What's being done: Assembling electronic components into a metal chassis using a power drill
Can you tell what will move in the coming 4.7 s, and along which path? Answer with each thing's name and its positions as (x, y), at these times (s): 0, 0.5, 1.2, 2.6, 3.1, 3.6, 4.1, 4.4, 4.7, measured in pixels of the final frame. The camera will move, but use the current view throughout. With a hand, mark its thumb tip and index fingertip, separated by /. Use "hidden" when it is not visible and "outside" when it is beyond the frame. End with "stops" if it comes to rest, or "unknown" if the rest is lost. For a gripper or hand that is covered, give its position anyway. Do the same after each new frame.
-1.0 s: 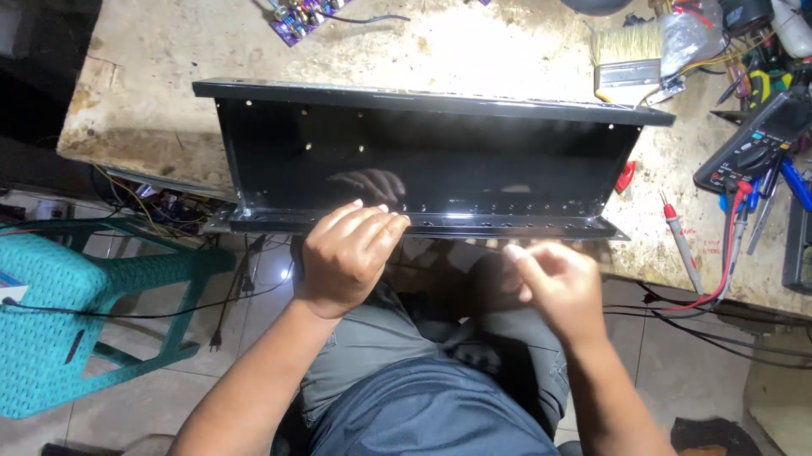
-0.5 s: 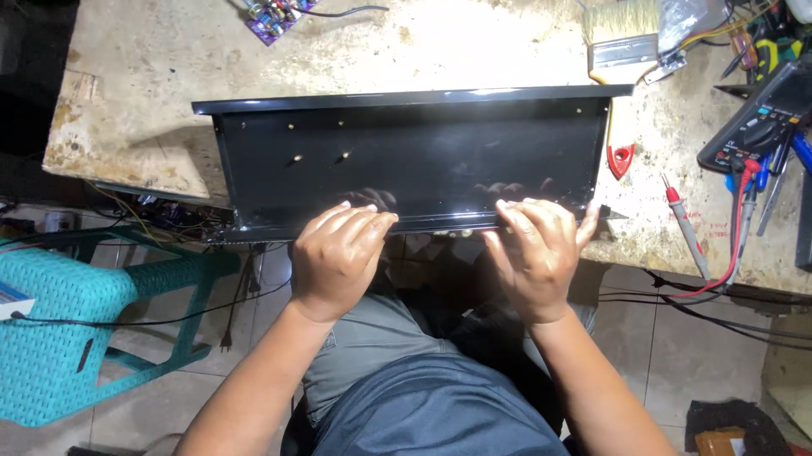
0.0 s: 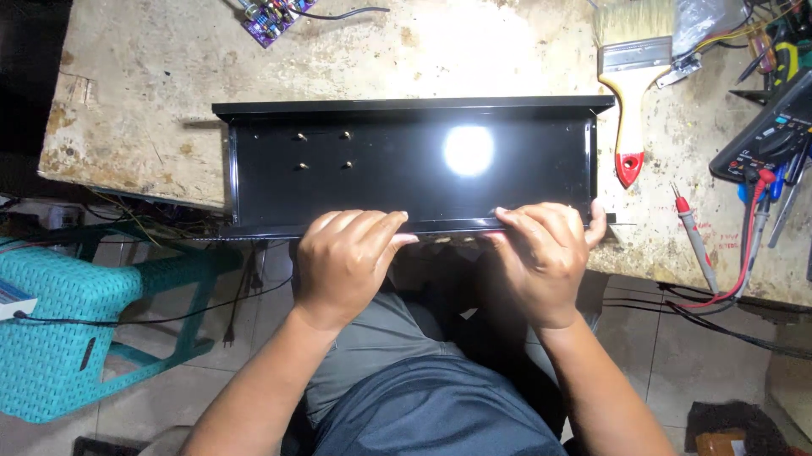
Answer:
black metal chassis: (412, 167) (406, 170) (407, 164) (418, 144) (419, 149) (425, 147) (416, 152) (415, 150) (415, 143)
left hand: (412, 236)/(405, 215) (412, 239)/(402, 218) (395, 237)/(408, 220) (364, 198)/(336, 172) (334, 166)/(302, 149) (333, 166)/(303, 148) (332, 174)/(300, 151) (331, 174)/(306, 153) (325, 170)/(300, 150)
right hand: (485, 229)/(496, 212) (486, 229)/(497, 211) (425, 238)/(424, 217) (472, 144)/(497, 122) (477, 142)/(503, 119) (478, 141)/(496, 139) (475, 150)/(500, 143) (478, 144)/(499, 128) (479, 141)/(496, 137)

